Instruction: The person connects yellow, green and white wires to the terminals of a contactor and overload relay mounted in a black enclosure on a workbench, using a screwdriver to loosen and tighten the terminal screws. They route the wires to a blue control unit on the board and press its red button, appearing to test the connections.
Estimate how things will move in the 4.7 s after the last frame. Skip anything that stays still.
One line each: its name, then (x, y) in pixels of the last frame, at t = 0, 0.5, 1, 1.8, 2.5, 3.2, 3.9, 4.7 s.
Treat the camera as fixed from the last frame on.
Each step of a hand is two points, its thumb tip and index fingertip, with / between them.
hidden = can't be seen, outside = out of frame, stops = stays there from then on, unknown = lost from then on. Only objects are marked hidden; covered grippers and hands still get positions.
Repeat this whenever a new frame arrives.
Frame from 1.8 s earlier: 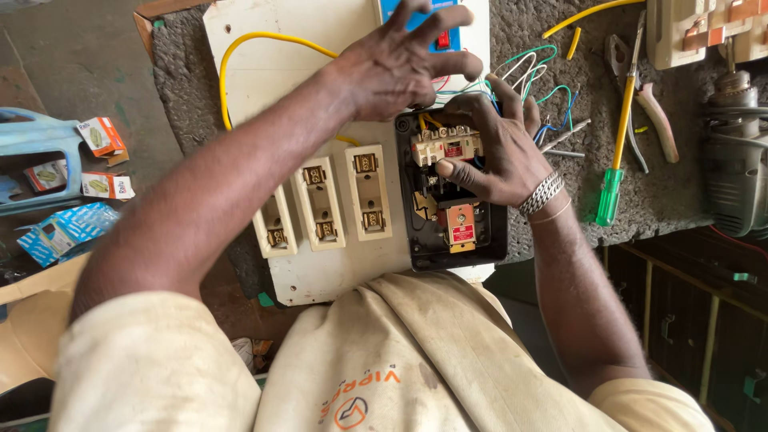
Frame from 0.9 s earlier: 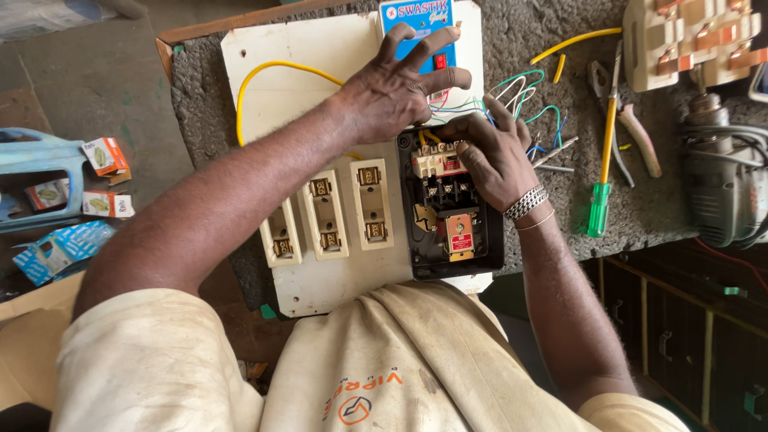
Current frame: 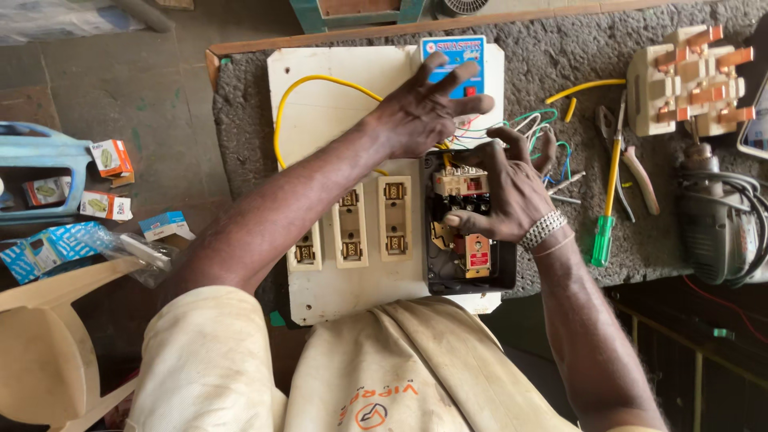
bunch of thin green, white and red wires: (510, 126) (523, 120) (530, 119) (529, 119) (527, 117) (520, 119) (516, 112) (520, 98)
left hand: (445, 125)/(434, 134) (440, 127)/(417, 134) (464, 127)/(440, 131) (437, 129)/(430, 135) (443, 128)/(449, 124) (442, 136)/(443, 135) (446, 132)/(432, 137) (434, 117)/(466, 115)
right hand: (449, 218)/(475, 146) (460, 205)/(488, 127) (463, 198)/(494, 120) (461, 192)/(479, 142) (462, 183)/(484, 143) (461, 178)/(469, 147) (468, 182)/(462, 150) (453, 182)/(462, 138)

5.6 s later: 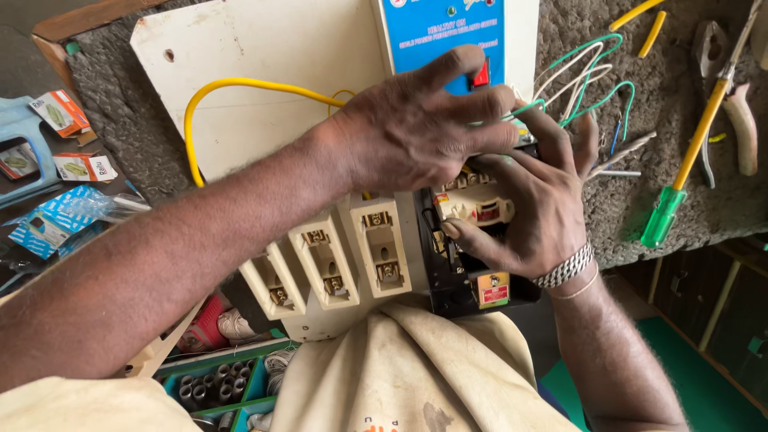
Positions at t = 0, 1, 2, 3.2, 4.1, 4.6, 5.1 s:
green-handled screwdriver with yellow shaft: (700, 132) (699, 113) (674, 222) (663, 163) (671, 238) (657, 192) (621, 190)
bunch of thin green, white and red wires: (558, 90) (538, 108) (543, 104) (543, 97) (543, 104) (533, 99) (537, 100)
left hand: (443, 156)/(431, 146) (423, 134)/(413, 141) (417, 128)/(434, 128) (443, 114)/(421, 134) (413, 115)/(423, 129) (422, 112)/(424, 126) (416, 114)/(421, 129)
right hand: (448, 219)/(468, 159) (646, 168)/(672, 170) (595, 180)/(596, 164) (653, 127)/(670, 105) (556, 210)/(514, 173) (551, 179)/(511, 160) (545, 163)/(516, 150)

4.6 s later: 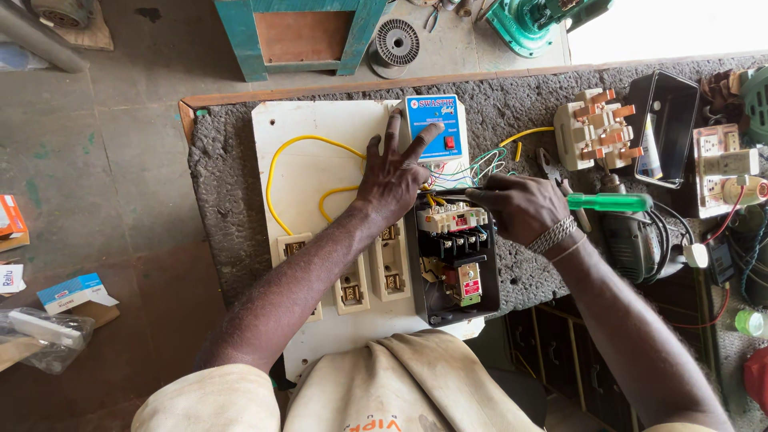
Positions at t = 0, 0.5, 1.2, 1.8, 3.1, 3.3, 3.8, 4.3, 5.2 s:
green-handled screwdriver with yellow shaft: (546, 199) (530, 206) (538, 207) (552, 210) (543, 237) (552, 230) (548, 199) stops
left hand: (414, 175)/(414, 185) (411, 176)/(413, 187) (412, 174)/(418, 184) (414, 172)/(407, 185) (412, 174)/(413, 183) (415, 172)/(425, 177) (424, 175)/(443, 166) (423, 175)/(417, 180) (428, 178)/(431, 179)
right hand: (493, 206)/(469, 197) (487, 202)/(471, 194) (499, 210)/(474, 198) (490, 212)/(469, 203) (496, 227)/(474, 204) (502, 210)/(475, 202) (519, 187)/(513, 174) (443, 202)/(441, 195) (419, 193)/(483, 141)

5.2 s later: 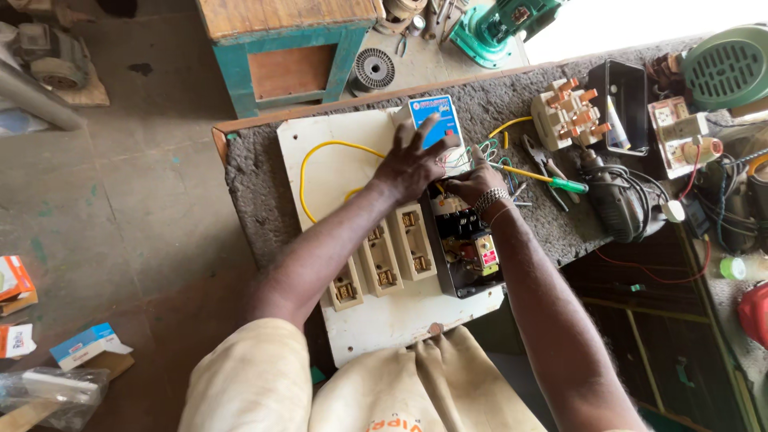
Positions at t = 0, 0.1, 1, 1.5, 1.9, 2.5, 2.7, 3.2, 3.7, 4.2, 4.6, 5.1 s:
bunch of thin green, white and red wires: (478, 156) (478, 154) (474, 157) (474, 155) (471, 155) (471, 154) (473, 154) (476, 152) (479, 154) (460, 164) (448, 166) (436, 162)
left hand: (436, 170)/(439, 171) (425, 164)/(429, 164) (393, 168)/(406, 175) (394, 167)/(412, 174) (407, 178)/(421, 176) (422, 174)/(419, 192) (416, 184)/(414, 193) (412, 178)/(414, 185) (413, 173)/(414, 182) (409, 179)/(424, 174) (413, 180)/(417, 177) (407, 182)/(407, 178)
right hand: (430, 183)/(477, 133) (435, 184)/(480, 135) (442, 185)/(477, 139) (440, 187)/(445, 173) (441, 186)/(446, 173) (443, 188)/(475, 149) (444, 186)/(479, 144) (440, 185)/(481, 144) (438, 178)/(442, 167) (453, 185)/(454, 174) (462, 185)/(446, 184) (456, 185)/(440, 187)

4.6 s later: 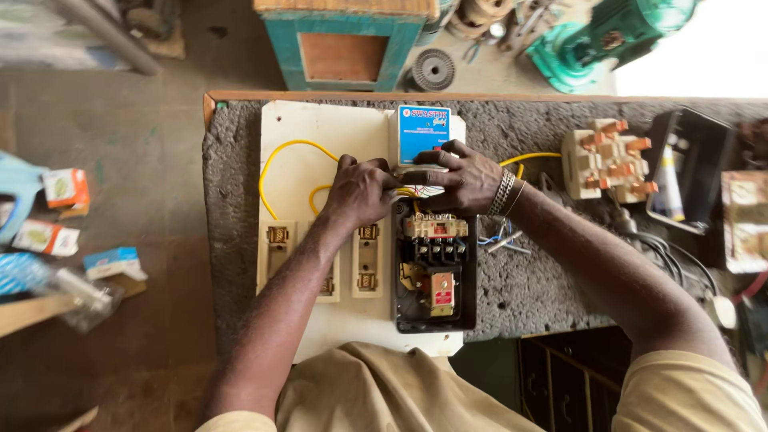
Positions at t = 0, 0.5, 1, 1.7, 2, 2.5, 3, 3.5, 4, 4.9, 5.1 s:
bunch of thin green, white and red wires: (430, 187) (422, 179) (420, 182) (474, 207) (478, 206) (473, 208) (476, 207) (421, 172) (420, 177) stops
left hand: (392, 192)/(398, 191) (387, 192)/(388, 188) (385, 184)/(388, 185) (389, 175)/(389, 182) (391, 179)/(390, 182) (384, 177)/(392, 173) (391, 181)/(399, 177) (395, 178)/(397, 174) (391, 186)/(398, 182) (383, 171)/(397, 174) (383, 168)/(399, 165)
right hand: (438, 211)/(417, 206) (436, 210)/(417, 207) (418, 203)/(400, 212) (430, 211)/(403, 215) (423, 209)/(405, 211) (428, 204)/(416, 204) (426, 204)/(412, 203) (429, 208)/(418, 205) (434, 210)/(423, 208) (439, 210)/(421, 204) (439, 204)/(419, 206)

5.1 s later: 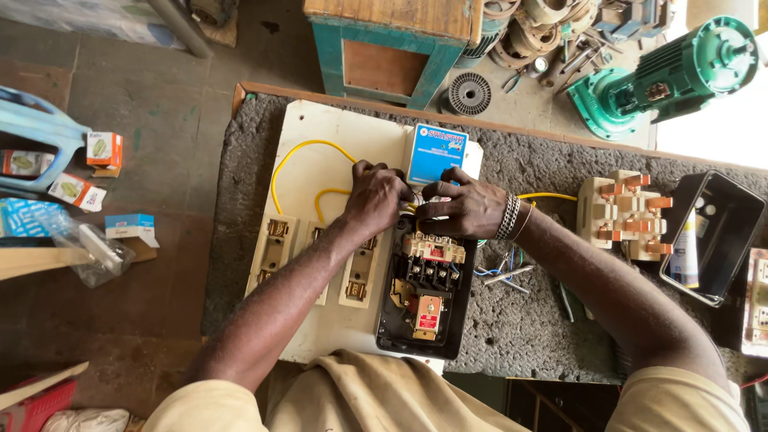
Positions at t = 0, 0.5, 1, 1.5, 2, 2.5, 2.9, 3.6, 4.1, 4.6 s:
left hand: (394, 185)/(410, 184) (381, 177)/(397, 179) (387, 198)/(415, 197) (386, 203)/(395, 200) (398, 207)/(405, 205) (392, 199)/(396, 195) (400, 200)/(404, 196) (394, 204)/(396, 202) (402, 203)/(402, 199) (404, 204)/(399, 193)
right hand: (442, 230)/(421, 228) (443, 233)/(423, 229) (438, 234)/(422, 228) (438, 237)/(425, 232) (450, 237)/(429, 229) (436, 228)/(419, 228) (447, 239)/(421, 229) (439, 242)/(432, 224) (434, 223)/(445, 224) (433, 229)/(438, 227)

